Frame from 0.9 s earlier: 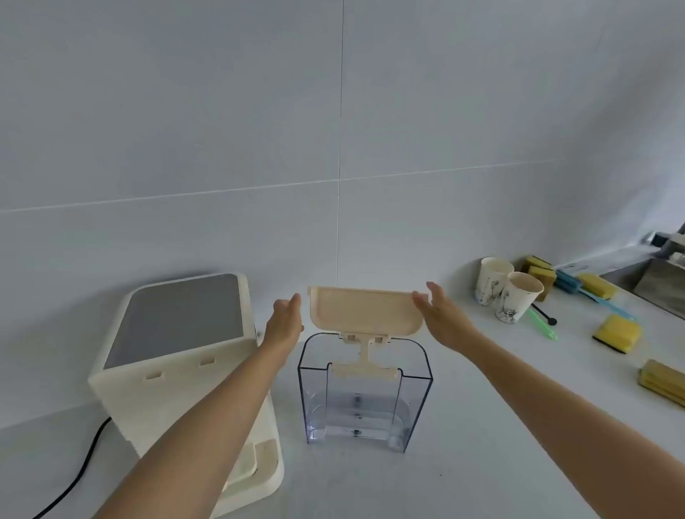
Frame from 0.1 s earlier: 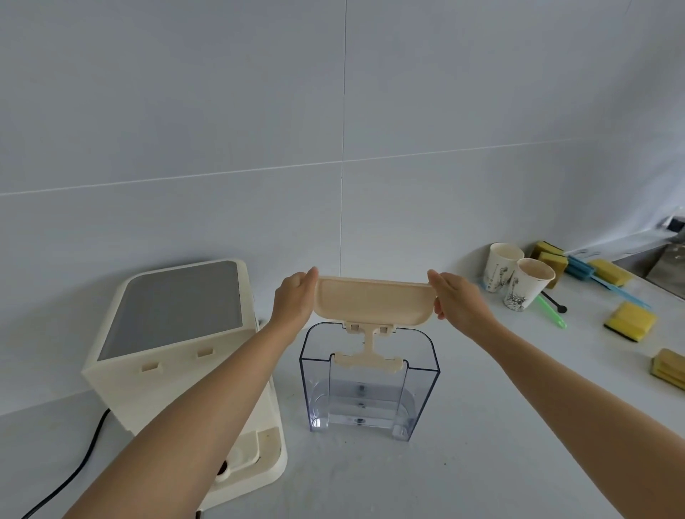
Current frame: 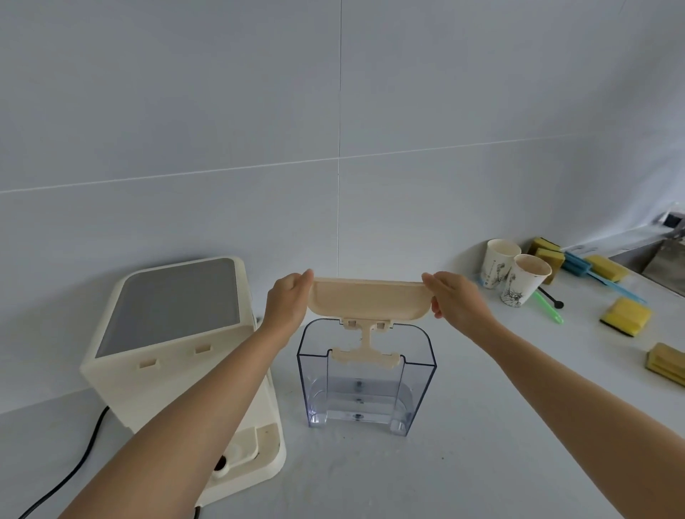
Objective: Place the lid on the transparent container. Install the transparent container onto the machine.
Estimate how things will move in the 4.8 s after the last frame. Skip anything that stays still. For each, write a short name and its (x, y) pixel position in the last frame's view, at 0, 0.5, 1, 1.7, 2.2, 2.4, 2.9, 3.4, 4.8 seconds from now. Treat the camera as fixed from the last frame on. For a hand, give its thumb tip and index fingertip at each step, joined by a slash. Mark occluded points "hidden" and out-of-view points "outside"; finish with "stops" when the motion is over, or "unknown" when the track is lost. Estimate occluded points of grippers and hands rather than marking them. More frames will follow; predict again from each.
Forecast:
cream plastic lid: (369, 299) (366, 330) (367, 340) (367, 339) (362, 339) (363, 340) (363, 358) (360, 365) (364, 365)
transparent water container: (364, 380) (364, 380) (364, 380) (364, 380) (361, 388) (362, 390) (362, 410) (357, 428) (361, 433)
left hand: (309, 269)/(304, 292) (304, 318)/(307, 328) (307, 331)/(306, 338) (300, 342)/(300, 342) (335, 355)/(304, 363) (339, 340)/(305, 362) (342, 331)/(336, 333) (349, 341)/(353, 337) (392, 421)/(354, 368)
right hand: (423, 274)/(429, 300) (425, 326)/(416, 329) (422, 350)/(420, 335) (407, 341)/(416, 319) (395, 332)/(398, 322) (397, 338)/(401, 343) (378, 382)/(408, 386) (376, 367)/(397, 395) (339, 326)/(341, 303)

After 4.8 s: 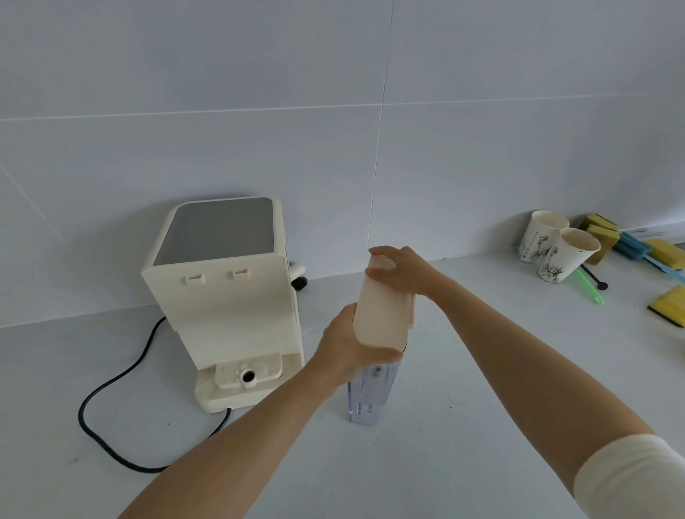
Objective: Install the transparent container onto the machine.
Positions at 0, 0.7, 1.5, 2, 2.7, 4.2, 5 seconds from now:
cream plastic lid: (384, 305) (390, 324) (395, 325) (396, 324) (378, 319) (218, 280) (224, 282)
transparent water container: (376, 370) (383, 376) (385, 377) (386, 379) (371, 380) (222, 341) (225, 343)
left hand: (404, 353)/(375, 307) (335, 355)/(355, 316) (356, 394)/(343, 319) (363, 387)/(337, 323) (337, 387)/(314, 336) (182, 350)/(154, 331) (189, 349)/(164, 328)
right hand: (365, 268)/(369, 249) (418, 303)/(445, 296) (430, 372)/(436, 313) (418, 389)/(425, 329) (404, 385)/(406, 330) (247, 339)/(265, 286) (252, 343)/(268, 294)

